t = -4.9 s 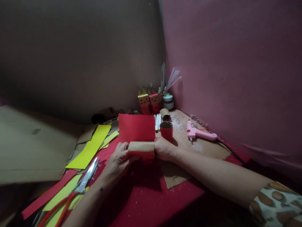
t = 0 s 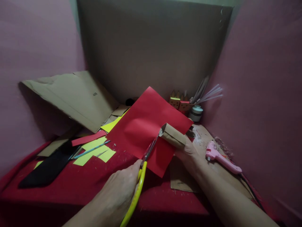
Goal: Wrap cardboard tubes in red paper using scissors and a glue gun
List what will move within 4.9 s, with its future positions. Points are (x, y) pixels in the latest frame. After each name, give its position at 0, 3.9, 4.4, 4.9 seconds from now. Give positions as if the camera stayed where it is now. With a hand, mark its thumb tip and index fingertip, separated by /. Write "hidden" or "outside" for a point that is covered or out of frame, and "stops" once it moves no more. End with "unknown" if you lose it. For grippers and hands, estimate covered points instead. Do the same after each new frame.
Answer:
brown cardboard tube: (173, 136) (171, 137) (169, 139) (166, 142)
red paper sheet: (151, 128) (161, 147) (162, 149) (160, 150)
scissors with red and yellow handles: (143, 167) (109, 138) (110, 136) (110, 136)
left hand: (143, 180)/(147, 175) (111, 142)/(110, 141) (154, 132)/(150, 138) (156, 137)/(152, 142)
right hand: (172, 132)/(168, 126) (169, 132)/(167, 127) (168, 133)/(166, 130) (167, 133)/(163, 131)

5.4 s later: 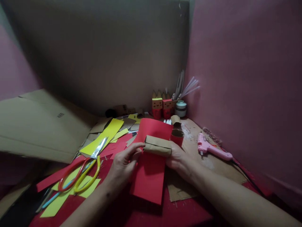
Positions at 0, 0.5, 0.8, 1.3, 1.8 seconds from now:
brown cardboard tube: (158, 146) (156, 149) (155, 151) (149, 151) (148, 154)
red paper sheet: (151, 160) (150, 162) (149, 164) (148, 145) (146, 145)
left hand: (142, 153)/(145, 147) (139, 156)/(148, 154) (143, 157)/(147, 159) (142, 155)/(149, 154) (137, 157)/(143, 155)
right hand: (155, 140)/(153, 137) (152, 145)/(143, 144) (151, 145)/(144, 144) (153, 144)/(147, 140) (150, 155)/(145, 146)

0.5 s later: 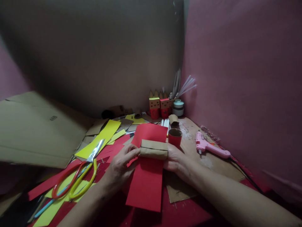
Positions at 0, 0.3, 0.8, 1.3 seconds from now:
brown cardboard tube: (154, 149) (153, 152) (147, 152) (146, 155)
red paper sheet: (148, 163) (147, 166) (146, 146) (144, 146)
right hand: (150, 146)/(141, 145) (149, 146)/(142, 145) (150, 145)/(144, 141) (148, 156)/(143, 147)

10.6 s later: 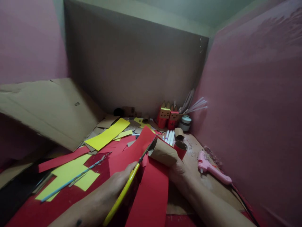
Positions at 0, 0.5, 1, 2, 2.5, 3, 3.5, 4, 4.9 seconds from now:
brown cardboard tube: hidden hidden (162, 151) (157, 155) (152, 160) (148, 164) (143, 158) (143, 157) (144, 153)
red paper sheet: hidden hidden (148, 179) (141, 184) (141, 187) (140, 189) (139, 186) (144, 178) (144, 178)
scissors with red and yellow handles: (134, 170) (136, 160) (119, 139) (130, 146) (132, 150) (131, 148) (130, 146) (128, 145) (125, 143)
left hand: (143, 182)/(143, 182) (144, 169)/(141, 173) (127, 142)/(123, 145) (143, 153)/(139, 150) (142, 161)/(139, 155) unknown

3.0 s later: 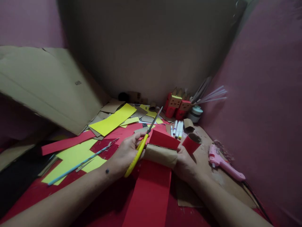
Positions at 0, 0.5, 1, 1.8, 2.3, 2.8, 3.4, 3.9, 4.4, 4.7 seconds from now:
brown cardboard tube: (160, 156) (154, 148) (155, 147) (157, 144) (162, 143) (173, 130) (170, 134) (170, 135) (171, 133) (170, 133)
red paper sheet: (152, 181) (150, 178) (156, 169) stops
scissors with red and yellow handles: (141, 137) (139, 134) (138, 133) (136, 131) (139, 134) (138, 144) (141, 147) stops
right hand: (162, 156)/(158, 142) (166, 144)/(160, 142) (169, 141)/(169, 130) (173, 141)/(167, 145) (171, 144)/(162, 139) (176, 135)/(172, 130) (169, 140)/(167, 133) (175, 137)/(170, 133) (176, 134)/(173, 131) (176, 134)/(174, 131)

